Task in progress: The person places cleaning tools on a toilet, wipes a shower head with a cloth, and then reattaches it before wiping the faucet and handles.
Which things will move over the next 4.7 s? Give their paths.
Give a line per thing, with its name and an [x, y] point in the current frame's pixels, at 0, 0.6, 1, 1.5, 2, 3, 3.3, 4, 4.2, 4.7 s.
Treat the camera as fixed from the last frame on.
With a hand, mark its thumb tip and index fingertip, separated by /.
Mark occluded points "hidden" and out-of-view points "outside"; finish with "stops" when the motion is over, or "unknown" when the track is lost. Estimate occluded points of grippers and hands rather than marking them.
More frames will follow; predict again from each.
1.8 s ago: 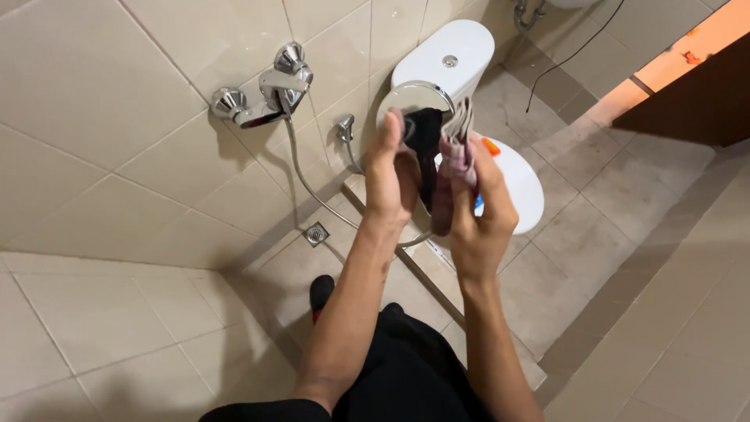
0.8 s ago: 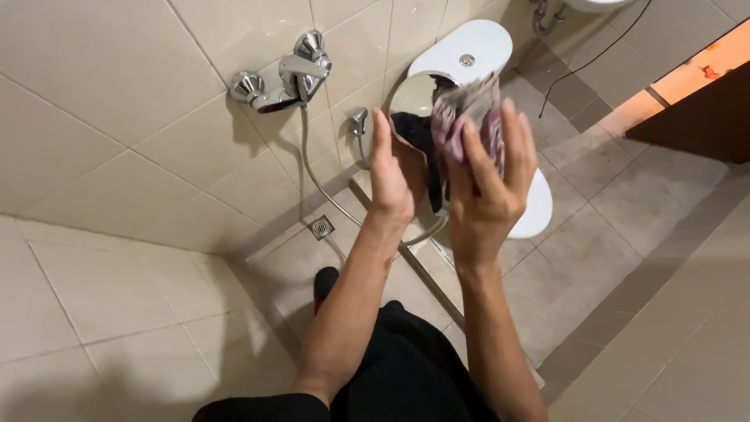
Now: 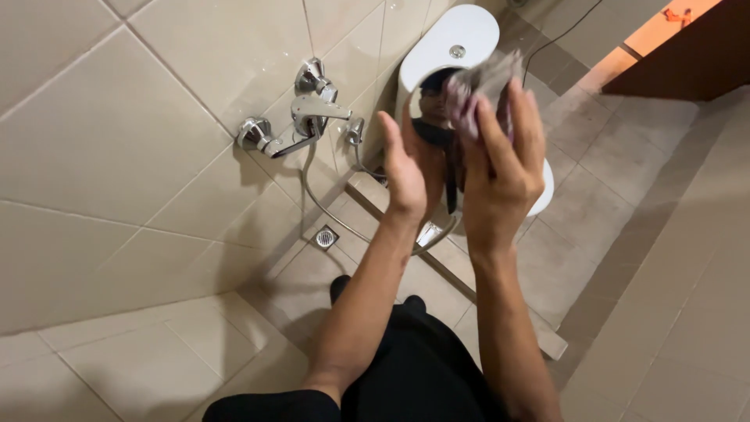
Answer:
chrome handheld shower head: [435, 120] [426, 102] [412, 100] [372, 110] [354, 140] [359, 188] [372, 189] [331, 109] [302, 99] [283, 80]
purple and grey plaid cloth: [480, 94] [444, 130] [431, 128] [442, 172] [437, 175] [423, 214] [416, 219] [406, 185] [388, 171] [326, 147]
left hand: [379, 114]/[429, 78] [358, 106]/[411, 78] [386, 113]/[406, 81] [320, 103]/[361, 71] [281, 131]/[332, 110] [293, 207]/[337, 156] [337, 194]/[331, 140] [329, 126]/[354, 124] [314, 106]/[333, 120] [287, 82]/[341, 94]
right hand: [470, 129]/[479, 102] [433, 166]/[442, 143] [429, 167]/[428, 145] [444, 181]/[456, 149] [444, 177]/[450, 149] [433, 229]/[434, 198] [427, 231]/[421, 199] [417, 195]/[417, 165] [397, 184]/[398, 155] [338, 176]/[330, 152]

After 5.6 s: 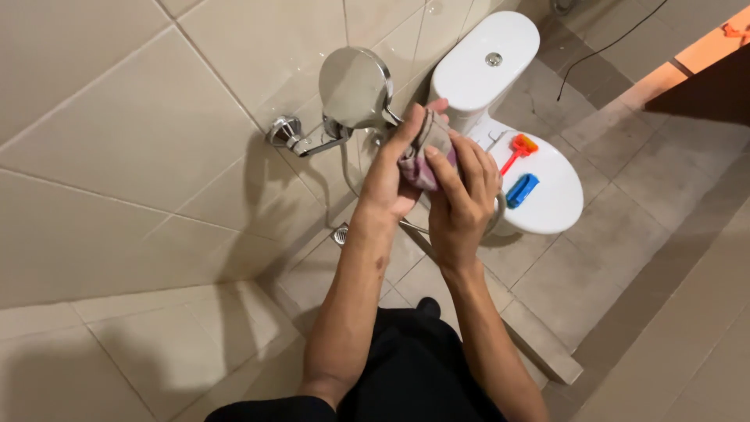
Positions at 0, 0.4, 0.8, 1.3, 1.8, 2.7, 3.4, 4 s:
chrome handheld shower head: [363, 100] [396, 118] [378, 153] [380, 164] [366, 146] [311, 121] [345, 106] [424, 119]
purple and grey plaid cloth: [427, 150] [464, 171] [504, 185] [501, 193] [498, 187] [405, 162] [445, 156] [508, 187]
left hand: [394, 105]/[441, 103] [421, 126]/[494, 115] [391, 151]/[449, 114] [396, 160]/[455, 119] [387, 146]/[440, 108] [331, 114]/[380, 86] [378, 108]/[434, 86] [434, 133]/[487, 115]
right hand: [441, 174]/[433, 149] [478, 187]/[475, 169] [509, 209]/[517, 186] [506, 219]/[518, 197] [498, 200]/[512, 169] [416, 197]/[415, 167] [443, 187]/[454, 162] [506, 213]/[522, 186]

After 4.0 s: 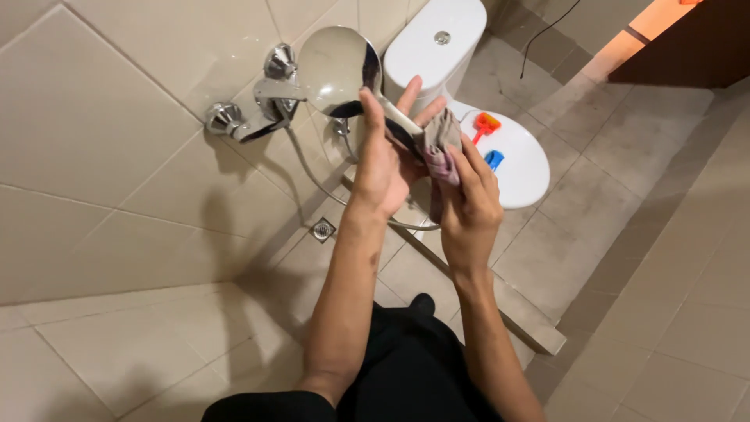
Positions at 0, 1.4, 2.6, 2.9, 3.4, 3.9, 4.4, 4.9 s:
chrome handheld shower head: [352, 87] [363, 143] [285, 114] [297, 101] [294, 107] [323, 107] [349, 112] [326, 138]
purple and grey plaid cloth: [441, 149] [456, 201] [370, 181] [352, 149] [368, 162] [409, 166] [417, 156] [390, 175]
left hand: [358, 98]/[419, 81] [360, 159]/[410, 127] [268, 130]/[344, 102] [269, 129]/[347, 94] [263, 138]/[339, 97] [293, 142]/[364, 94] [330, 154]/[386, 108] [316, 179]/[361, 133]
right hand: [443, 176]/[453, 146] [459, 215]/[465, 186] [376, 205]/[377, 177] [357, 183]/[362, 150] [379, 184]/[375, 153] [420, 183]/[415, 152] [430, 171]/[421, 140] [405, 190]/[392, 159]

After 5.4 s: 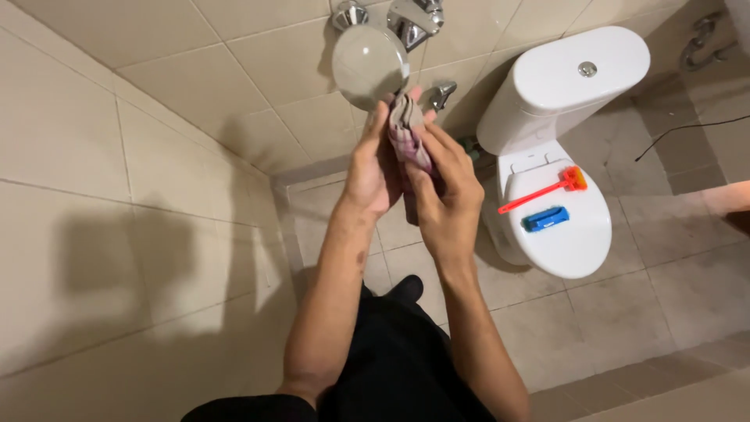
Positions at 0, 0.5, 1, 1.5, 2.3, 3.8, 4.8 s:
chrome handheld shower head: [376, 80] [336, 57] [323, 27] [350, 5] outside [330, 5] outside
purple and grey plaid cloth: [408, 138] [395, 139] [385, 130] [385, 111] [402, 32] [377, 20] [383, 24]
left hand: [372, 103]/[416, 87] [324, 75]/[379, 56] [311, 41]/[373, 35] [338, 25]/[390, 31] [348, 14]/[375, 21] [330, 26]/[359, 30] [335, 3]/[365, 9]
right hand: [414, 170]/[422, 131] [396, 162]/[407, 128] [384, 145]/[397, 114] [390, 122]/[397, 86] [415, 46]/[408, 18] [395, 46]/[386, 16] [390, 38]/[395, 8]

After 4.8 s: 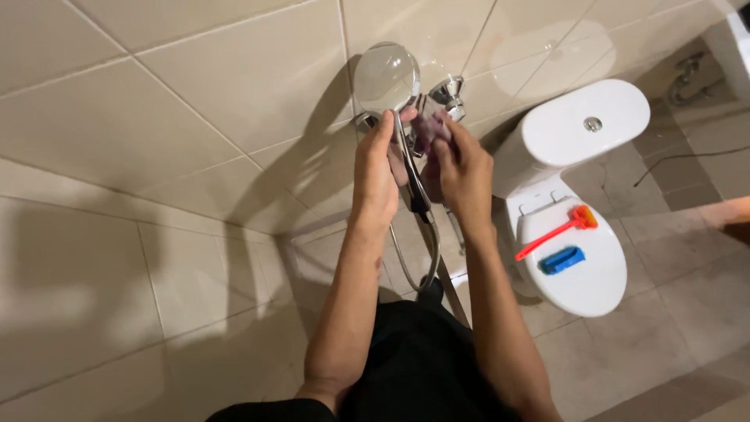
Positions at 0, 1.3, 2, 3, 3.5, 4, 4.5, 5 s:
chrome handheld shower head: [390, 94] [384, 88] [427, 94] [350, 98] [345, 106] [355, 110] [390, 94] [449, 91]
purple and grey plaid cloth: [431, 127] [425, 180] [464, 164] [411, 124] [402, 124] [398, 119] [431, 105] [442, 101]
left hand: [385, 114]/[411, 113] [384, 122]/[406, 107] [443, 122]/[440, 93] [359, 116]/[367, 89] [353, 122]/[364, 92] [363, 122]/[376, 105] [389, 119]/[410, 93] [454, 111]/[464, 87]
right hand: [439, 140]/[443, 112] [443, 192]/[447, 163] [513, 177]/[510, 150] [455, 123]/[438, 100] [430, 102]/[427, 101] [433, 99]/[429, 99] [475, 124]/[465, 103] [516, 178]/[518, 141]

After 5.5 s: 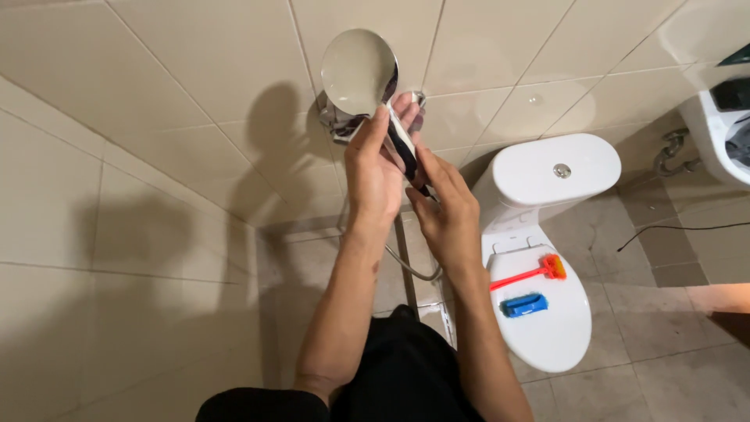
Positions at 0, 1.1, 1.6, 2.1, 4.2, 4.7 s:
chrome handheld shower head: [370, 91] [323, 10] outside outside hidden hidden
left hand: [378, 111]/[396, 96] [350, 98]/[371, 67] outside outside unknown
right hand: [409, 194]/[421, 144] [374, 122]/[396, 82] outside outside unknown

